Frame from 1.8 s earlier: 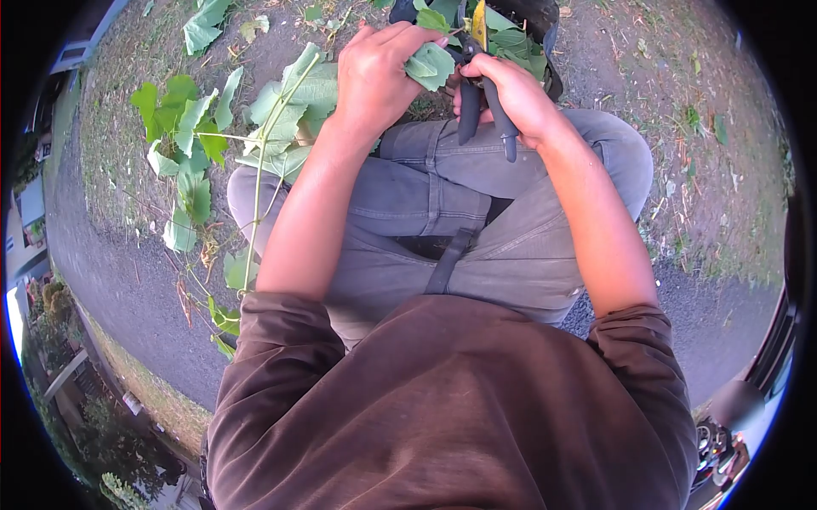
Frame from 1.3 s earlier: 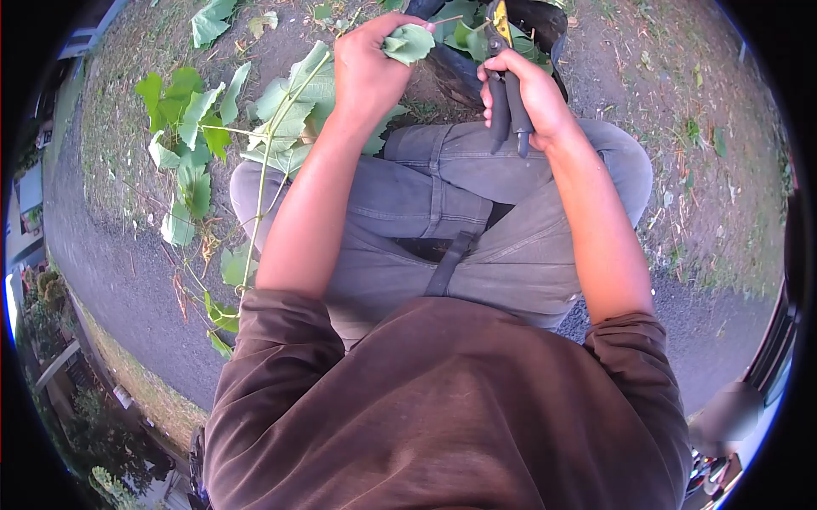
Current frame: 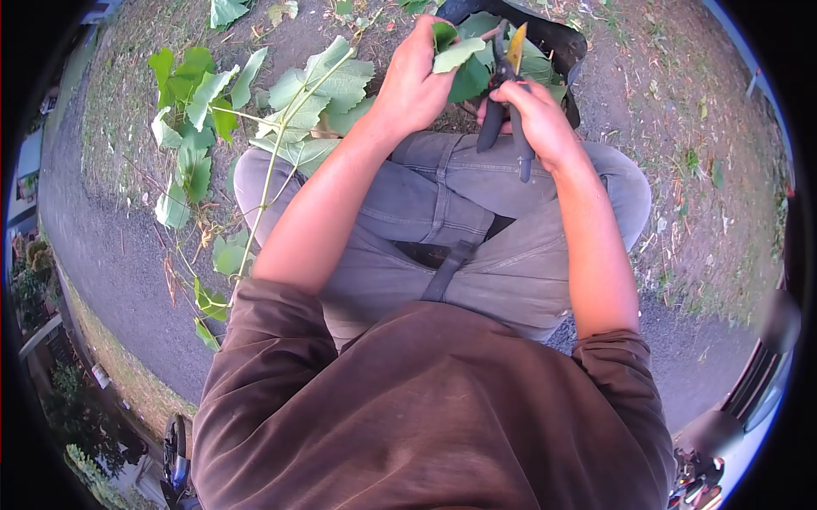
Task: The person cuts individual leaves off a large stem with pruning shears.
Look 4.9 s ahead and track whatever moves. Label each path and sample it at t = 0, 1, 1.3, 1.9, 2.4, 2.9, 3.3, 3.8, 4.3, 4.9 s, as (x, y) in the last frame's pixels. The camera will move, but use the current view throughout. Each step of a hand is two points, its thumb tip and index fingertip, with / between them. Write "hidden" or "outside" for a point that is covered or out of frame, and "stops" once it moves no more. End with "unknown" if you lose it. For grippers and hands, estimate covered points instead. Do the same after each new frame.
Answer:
pruning shears: (507, 89) (495, 89) (524, 78) (535, 70) (534, 76) (524, 74) (476, 92) (525, 78) (510, 89) (506, 90)
green grape leaf: (460, 61) (443, 43) (464, 69) (462, 53) (459, 48) (458, 47) (429, 61) (427, 38) (441, 44) (457, 36)
left hand: (463, 57)/(452, 35) (428, 20)/(431, 16) (461, 51)/(442, 24) (420, 22)/(418, 11) (450, 50)/(453, 39) (460, 66)/(465, 47) (402, 23)/(454, 40) (429, 36)/(436, 21) (446, 43)/(443, 28) (448, 42)/(430, 22)
right hand: (497, 85)/(484, 99) (479, 93)/(465, 94) (514, 75)/(484, 67) (540, 63)/(500, 49) (543, 59)/(497, 56) (528, 64)/(486, 55) (468, 116)/(467, 73) (527, 94)/(486, 53) (512, 103)/(468, 66) (508, 110)/(464, 69)

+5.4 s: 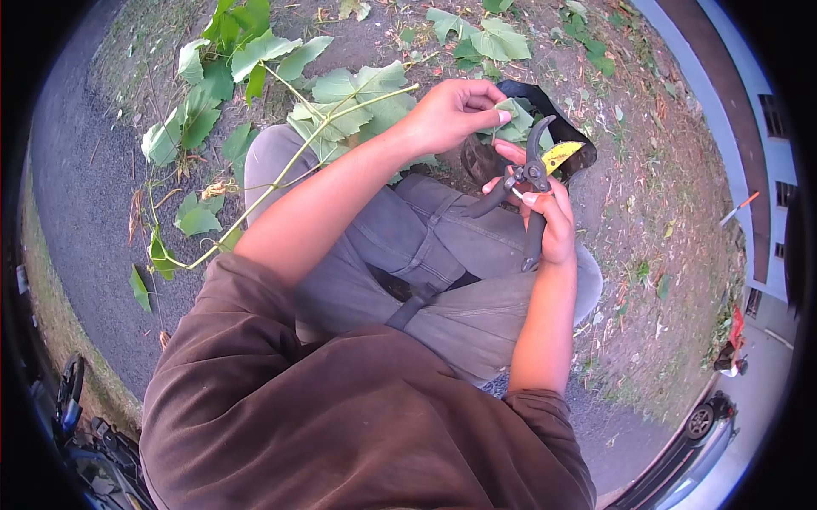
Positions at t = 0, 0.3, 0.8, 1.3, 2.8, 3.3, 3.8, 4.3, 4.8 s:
pruning shears: (531, 180) (547, 178) (527, 179) (530, 177) (525, 187) (529, 183) (513, 176) (523, 179) (538, 171)
green grape leaf: (511, 121) (505, 127) (493, 131) (495, 129) (500, 124) (499, 116) (514, 130) (518, 141) (507, 122)
left hand: (507, 118)/(508, 112) (508, 125)/(516, 119) (494, 143)/(497, 127) (492, 132)/(499, 123) (503, 132)/(515, 128) (495, 114)/(504, 109) (509, 124)/(506, 120) (515, 146)/(510, 134) (508, 121)/(504, 114)
right hand: (532, 197)/(507, 152) (548, 190)/(529, 148) (518, 197)/(508, 148) (519, 194)/(514, 145) (518, 207)/(506, 161) (517, 202)/(506, 159) (509, 179)/(497, 160) (511, 174)/(505, 161) (521, 162)/(516, 156)

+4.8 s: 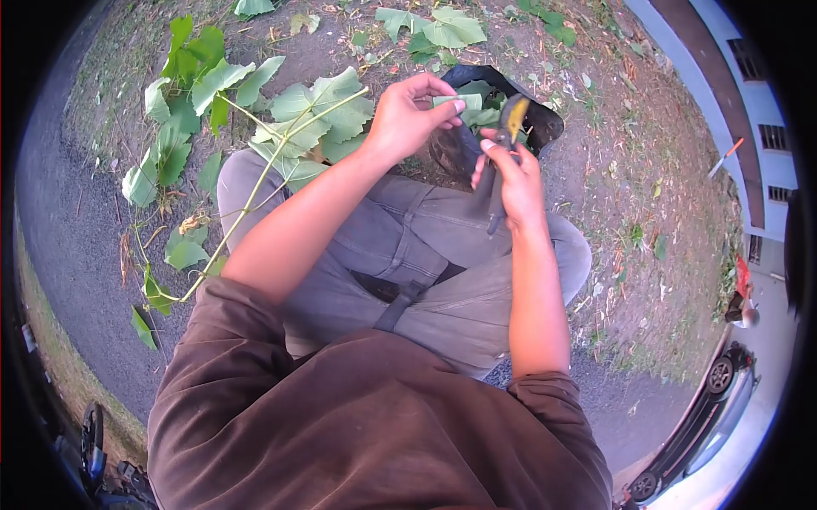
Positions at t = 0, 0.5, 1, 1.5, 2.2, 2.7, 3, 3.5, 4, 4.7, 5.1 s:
pruning shears: (502, 150) (482, 161) (481, 160) (493, 152) (482, 156) (483, 161) (491, 154) (483, 158) (482, 155) (488, 156) (491, 148)
green grape leaf: (461, 107) (470, 104) (471, 121) (468, 108) (478, 105) (481, 124) (488, 118) (476, 95) (484, 105) (489, 119) (489, 113)
left hand: (461, 106)/(457, 100) (465, 104)/(465, 96) (472, 125)/(467, 118) (466, 107)/(470, 103) (461, 100)/(464, 96) (475, 123)/(472, 117) (484, 116)/(483, 112) (464, 93)/(468, 88) (468, 100)/(473, 98) (480, 119)/(479, 112) (481, 113)/(480, 106)
right hand: (481, 145)/(477, 140) (470, 161)/(465, 147) (465, 158)/(464, 153) (476, 144)/(474, 145) (463, 157)/(464, 144) (461, 157)/(470, 137) (468, 146)/(476, 142) (469, 147)/(472, 141) (463, 153)/(471, 140) (463, 150)/(483, 136) (464, 145)/(481, 138)

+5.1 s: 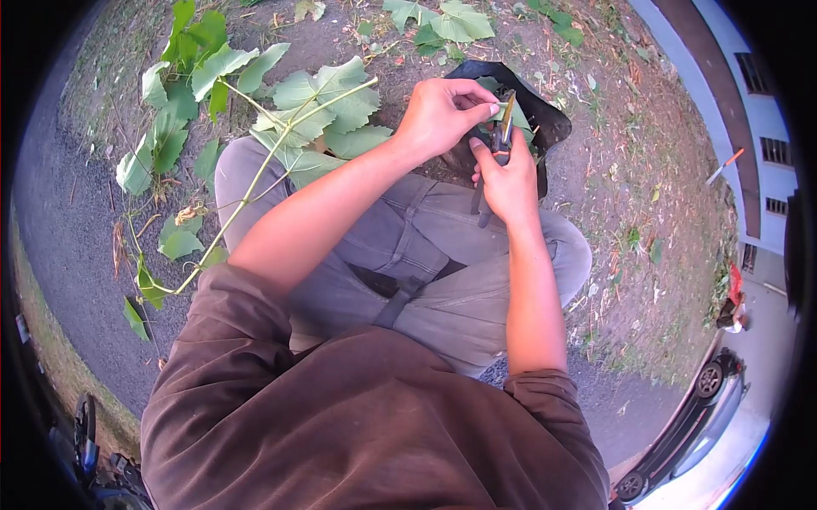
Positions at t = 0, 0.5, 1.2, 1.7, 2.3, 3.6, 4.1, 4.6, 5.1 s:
pruning shears: (499, 147) (513, 150) (495, 167) (497, 152) (456, 157) (472, 153) (489, 150) stops
long leafy vine stem: (285, 130) (285, 130) (285, 130) (285, 130) (400, 111) (427, 76) (483, 110) (466, 78) (511, 117)
left hand: (491, 110)/(491, 103) (481, 108)/(485, 91) (479, 173)/(471, 135) (424, 57)/(426, 50) (405, 121)/(392, 121) (445, 90)/(462, 76) (498, 133)/(519, 104) (419, 117)/(414, 109) (448, 130)/(462, 111)
right hand: (473, 141)/(489, 135) (525, 133)/(495, 127) (522, 143)/(477, 132) (486, 171)/(471, 129) (448, 200)/(435, 155) (461, 148)/(450, 142) (473, 146)/(467, 150) (481, 146)/(474, 148) (475, 153)/(464, 149)

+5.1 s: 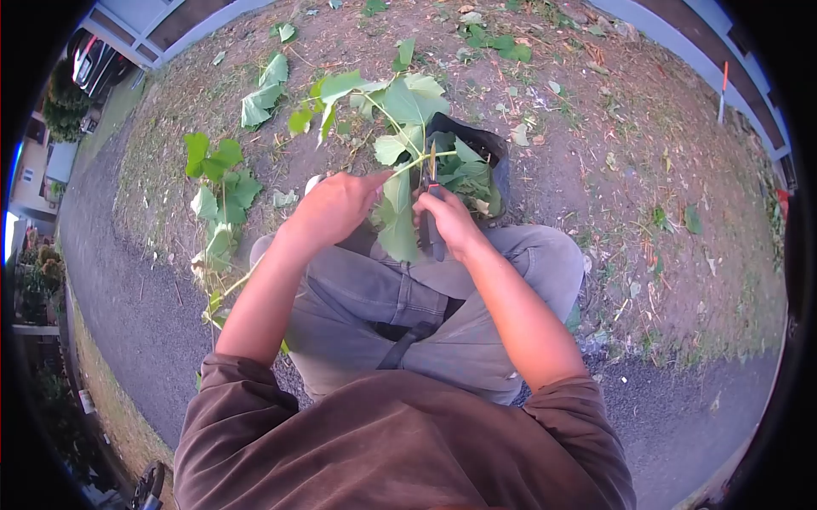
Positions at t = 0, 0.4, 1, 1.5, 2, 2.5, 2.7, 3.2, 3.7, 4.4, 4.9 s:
pruning shears: (430, 194) (442, 192) (425, 194) (422, 197) (440, 186) (424, 194) (431, 198) (430, 190) (421, 198) (438, 181) (393, 247)
long leafy vine stem: (416, 161) (438, 163) (384, 143) (400, 141) (376, 128) (399, 149) (413, 154) (392, 148) (395, 177) (309, 133) (275, 162)
large pale green grape leaf: hidden hidden (445, 114) (457, 125) (435, 123) (454, 129) (462, 135) (455, 141) (456, 157) stops
left hand: (375, 191)/(386, 173) (395, 198)/(415, 169) (339, 169)/(352, 151) (355, 176)/(373, 150) (340, 170)/(354, 147) (355, 190)/(369, 165) (365, 192)/(380, 168) (344, 182)/(358, 161) (332, 196)/(353, 178) (261, 167)/(271, 148) (278, 193)/(270, 180)
right hand: (417, 200)/(413, 200) (427, 190)/(423, 197) (412, 200)/(405, 195) (414, 204)/(407, 208) (434, 184)/(419, 181) (413, 202)/(400, 205) (414, 199)/(404, 200) (426, 191)/(407, 199) (413, 205)/(399, 208) (436, 182)/(416, 183) (386, 253)/(381, 255)

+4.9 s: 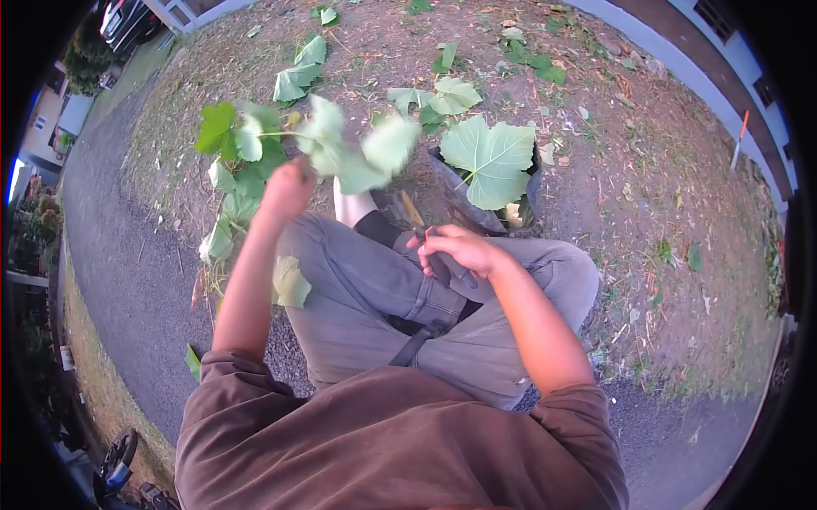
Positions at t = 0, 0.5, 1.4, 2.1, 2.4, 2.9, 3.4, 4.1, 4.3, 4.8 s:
pruning shears: (428, 242) (454, 263) (523, 197) (478, 187) (473, 191) (475, 197) (476, 197) (494, 186) (463, 193) (460, 196)
long leafy vine stem: (313, 140) (382, 190) stops
large pale green grape leaf: (489, 158) (489, 158) (494, 151) (445, 137) (448, 147) (443, 173) (436, 173) (446, 174) (439, 184) (435, 160)
left hand: (313, 171)/(305, 157) (475, 179)/(492, 147) (459, 150)/(457, 144) (413, 152)/(418, 160) (414, 152)/(423, 156) (417, 183)/(427, 174) (421, 174)/(431, 169) (413, 178)/(434, 168) (431, 181)/(441, 158) (430, 183)/(441, 164)
right hand: (421, 247)/(412, 249) (484, 293)/(436, 288) (534, 225)/(485, 187) (481, 205)/(452, 166) (479, 218)/(450, 186) (482, 219)/(450, 183) (483, 220)/(451, 187) (495, 202)/(473, 156) (457, 219)/(445, 174) (457, 221)/(440, 177)

